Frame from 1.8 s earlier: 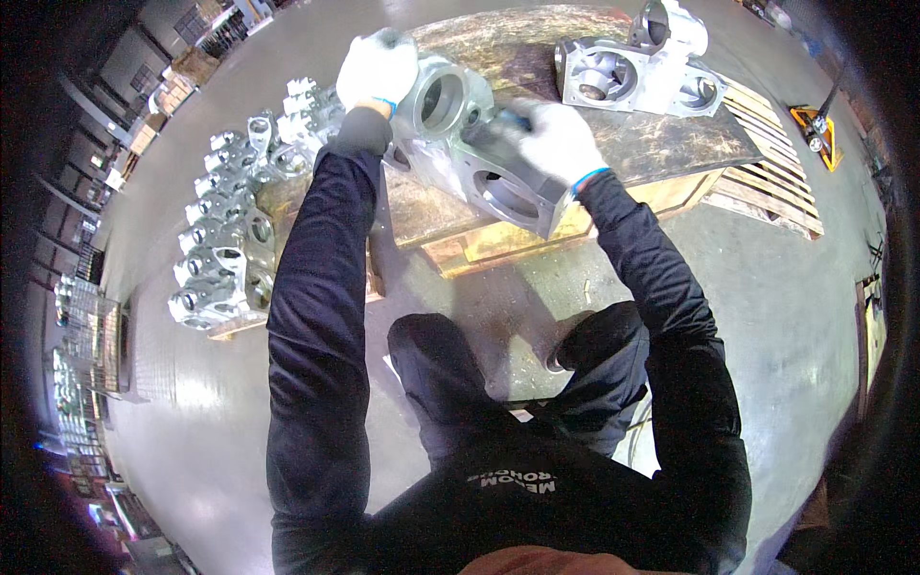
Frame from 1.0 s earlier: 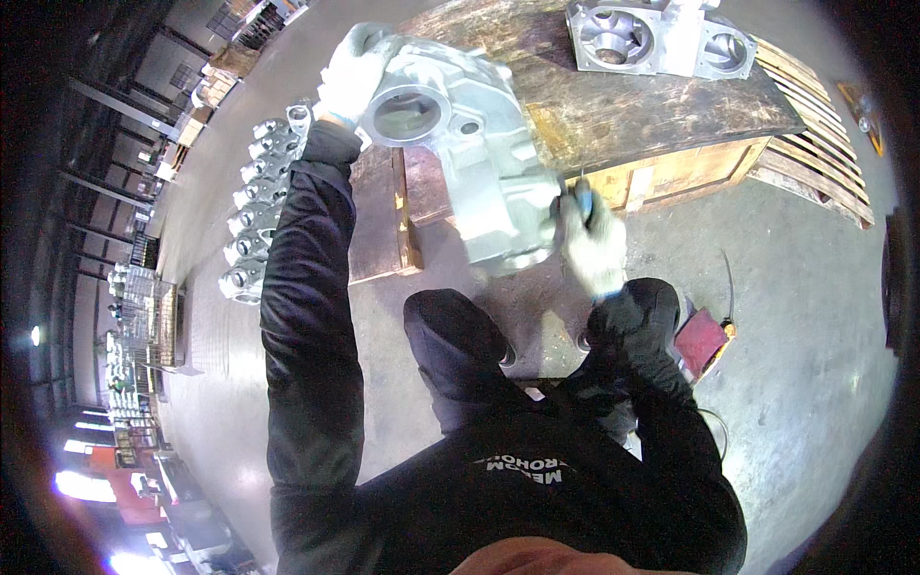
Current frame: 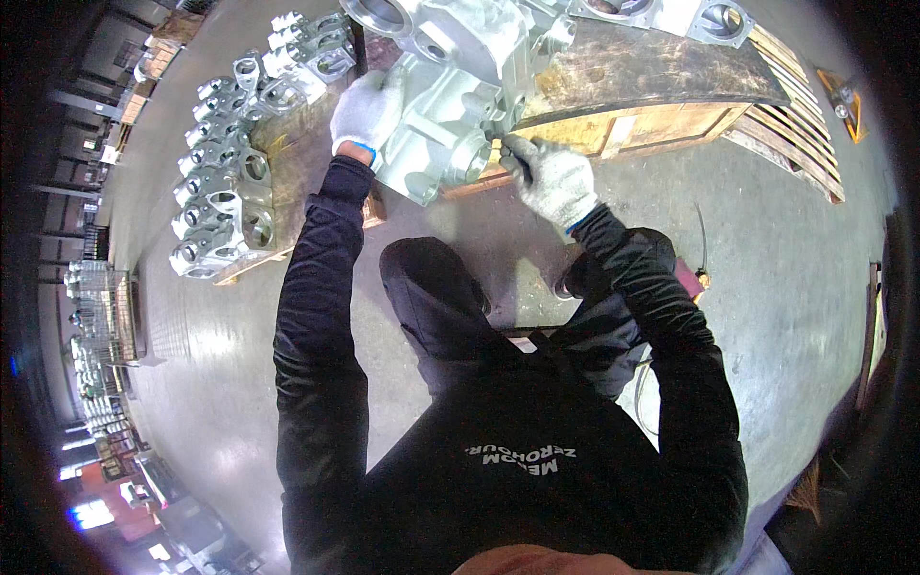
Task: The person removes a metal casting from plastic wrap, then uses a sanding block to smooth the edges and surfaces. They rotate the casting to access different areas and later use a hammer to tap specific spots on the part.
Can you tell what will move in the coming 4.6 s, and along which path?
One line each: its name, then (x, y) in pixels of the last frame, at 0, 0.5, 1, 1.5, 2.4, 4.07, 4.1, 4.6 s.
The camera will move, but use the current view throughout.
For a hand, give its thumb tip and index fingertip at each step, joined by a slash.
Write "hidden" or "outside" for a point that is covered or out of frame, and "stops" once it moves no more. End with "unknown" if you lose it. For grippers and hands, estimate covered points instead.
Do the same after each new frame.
silver metal casting: (453, 83) (455, 82) (454, 83) (465, 79) (459, 90) (466, 72) (466, 70) (464, 61)
blue-handled deburring tool: (515, 158) (490, 169) (504, 190) (558, 151) (529, 125) (599, 72) (602, 68) (602, 104)
left hand: (397, 82)/(386, 86) (398, 79)/(387, 85) (401, 80)/(389, 77) (404, 73)/(394, 69) (395, 74)/(390, 75) (387, 79)/(383, 75) (389, 79)/(385, 75) (385, 74)/(371, 63)
right hand: (511, 160)/(512, 143) (483, 175)/(492, 161) (492, 196)/(494, 182) (553, 156)/(555, 143) (522, 120)/(535, 119) (598, 74)/(601, 68) (602, 67)/(606, 60) (594, 96)/(598, 94)

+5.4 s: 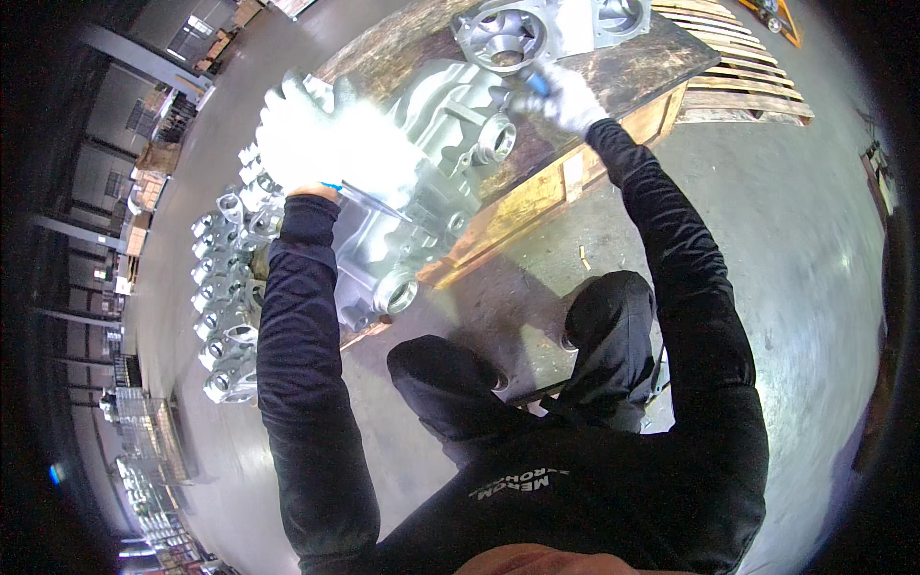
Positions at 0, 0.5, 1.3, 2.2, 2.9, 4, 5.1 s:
silver metal casting: (402, 172) (394, 171) (397, 172) (398, 173) (389, 165) (381, 166) (383, 170)
blue-handled deburring tool: (538, 83) (542, 128) (517, 229) (525, 227) (389, 82) (335, 53) (393, 103)
left hand: (343, 85)/(294, 74) (315, 87)/(285, 62) (309, 101)/(286, 104) (312, 96)/(304, 87) (320, 97)/(301, 70) (308, 92)/(301, 66) (319, 89)/(297, 68)
right hand: (512, 93)/(517, 73) (520, 129)/(522, 135) (508, 226)/(515, 219) (509, 234)/(511, 224) (381, 91)/(389, 78) (330, 63)/(341, 43) (388, 113)/(397, 99)

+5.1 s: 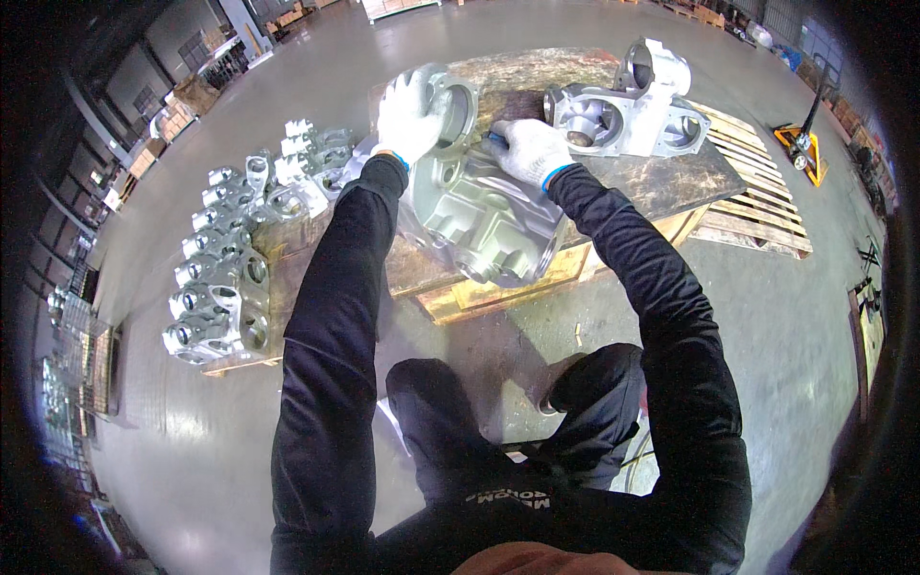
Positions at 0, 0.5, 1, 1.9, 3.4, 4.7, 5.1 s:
silver metal casting: (469, 193) (444, 195) (467, 193) (472, 193) (445, 211) (471, 240) (471, 231)
blue-handled deburring tool: (496, 139) (483, 108) (468, 72) (568, 192) (528, 250) (518, 273) (534, 302)
left hand: (446, 97)/(434, 68) (430, 83)/(429, 71) (413, 82)/(423, 72) (433, 83)/(425, 65) (428, 100)/(419, 81) (492, 220)/(494, 213) (492, 224)/(498, 210)
right hand: (490, 146)/(498, 138) (458, 176)/(463, 177) (472, 80)/(478, 73) (574, 183)/(561, 185) (531, 255)/(522, 233) (528, 289)/(518, 265) (535, 310)/(532, 304)

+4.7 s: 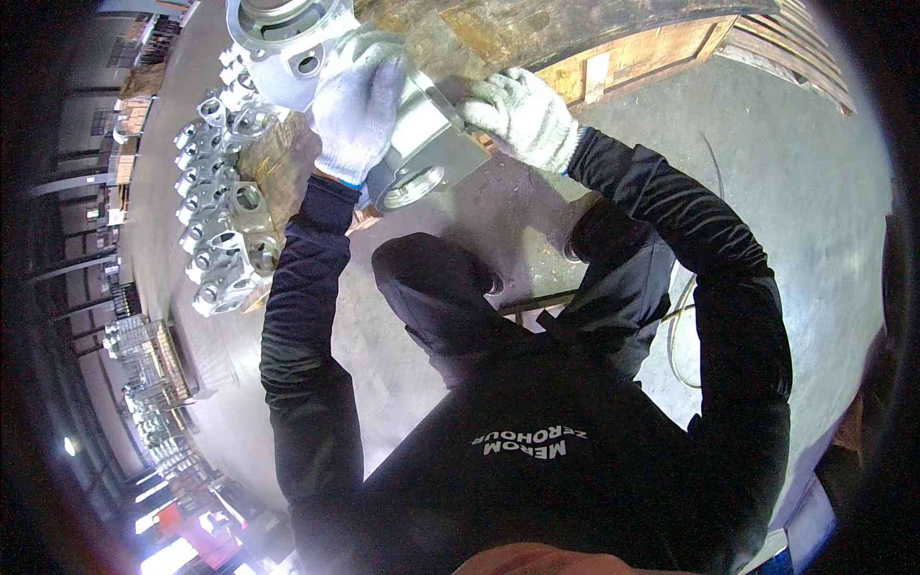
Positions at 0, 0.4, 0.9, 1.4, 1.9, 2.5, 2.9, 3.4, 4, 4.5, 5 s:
silver metal casting: (377, 103) (371, 93) (367, 92) (373, 84) (373, 80) (379, 92) (381, 115) (369, 101) (374, 86) (377, 95) (373, 106)
blue-handled deburring tool: (469, 118) (519, 142) (514, 162) (472, 148) (457, 139) (461, 156) (471, 212) (485, 176) (452, 136) (464, 179) (480, 227)
left hand: (393, 69)/(399, 58) (397, 73)/(400, 54) (458, 91)/(440, 87) (412, 170)/(419, 125) (410, 174)/(414, 131) (414, 164)/(417, 126) (410, 157)/(413, 127) (440, 178)/(431, 156) (430, 178)/(424, 168) (431, 169)/(428, 158) (438, 169)/(426, 157)
right hand: (491, 135)/(462, 109) (523, 151)/(518, 145) (500, 166)/(506, 152) (452, 153)/(465, 155) (440, 141)/(439, 140) (447, 158)/(455, 152) (455, 212)/(461, 204) (466, 178)/(476, 177) (443, 135)/(446, 134) (459, 182)/(462, 171) (457, 223)/(466, 216)

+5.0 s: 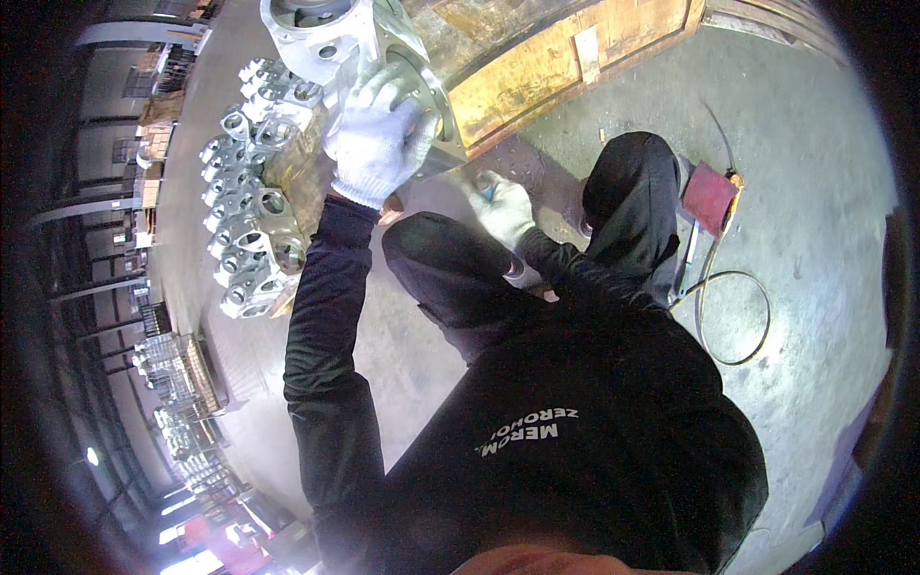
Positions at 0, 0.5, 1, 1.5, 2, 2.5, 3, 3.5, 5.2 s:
silver metal casting: (371, 69) (367, 63) (415, 10) (429, 4) outside outside (433, 1) (428, 12) (425, 18)
blue-handled deburring tool: (486, 190) (498, 150) (572, 84) (557, 74) (546, 68) (545, 69) stops
left hand: (431, 117)/(419, 109) (453, 83)/(434, 77) outside outside outside outside outside outside outside
right hand: (463, 186)/(472, 182) (469, 144)/(474, 152) (545, 75)/(544, 78) (537, 67)/(549, 80) (531, 67)/(536, 70) (530, 68)/(535, 70) (534, 68)/(537, 65) (520, 73)/(524, 73) (526, 62)/(519, 64)

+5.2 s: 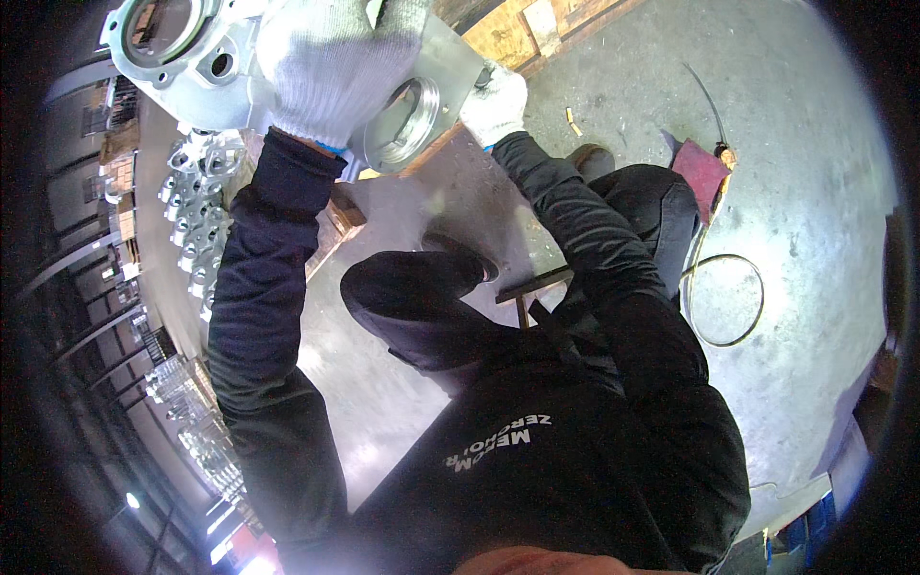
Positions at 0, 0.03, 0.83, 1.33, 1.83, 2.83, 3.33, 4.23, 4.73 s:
silver metal casting: (295, 75) (295, 76) (290, 73) (291, 66) (290, 76) (291, 83) (289, 105) (260, 91) (307, 78)
blue-handled deburring tool: (484, 78) (484, 78) (470, 131) (485, 72) (489, 76) (482, 135) (488, 108) hidden hidden
left hand: (363, 18)/outside (353, 16)/outside outside (389, 11)/outside (392, 18)/outside outside outside (438, 29)/outside (397, 85)/(345, 23)
right hand: (460, 66)/(453, 67) (462, 65)/(451, 67) (455, 137)/(469, 130) (461, 74)/(468, 78) (455, 74)/(460, 67) (469, 147)/(490, 129) (480, 113)/(489, 97) (699, 186)/(713, 183) (650, 277)/(660, 283)

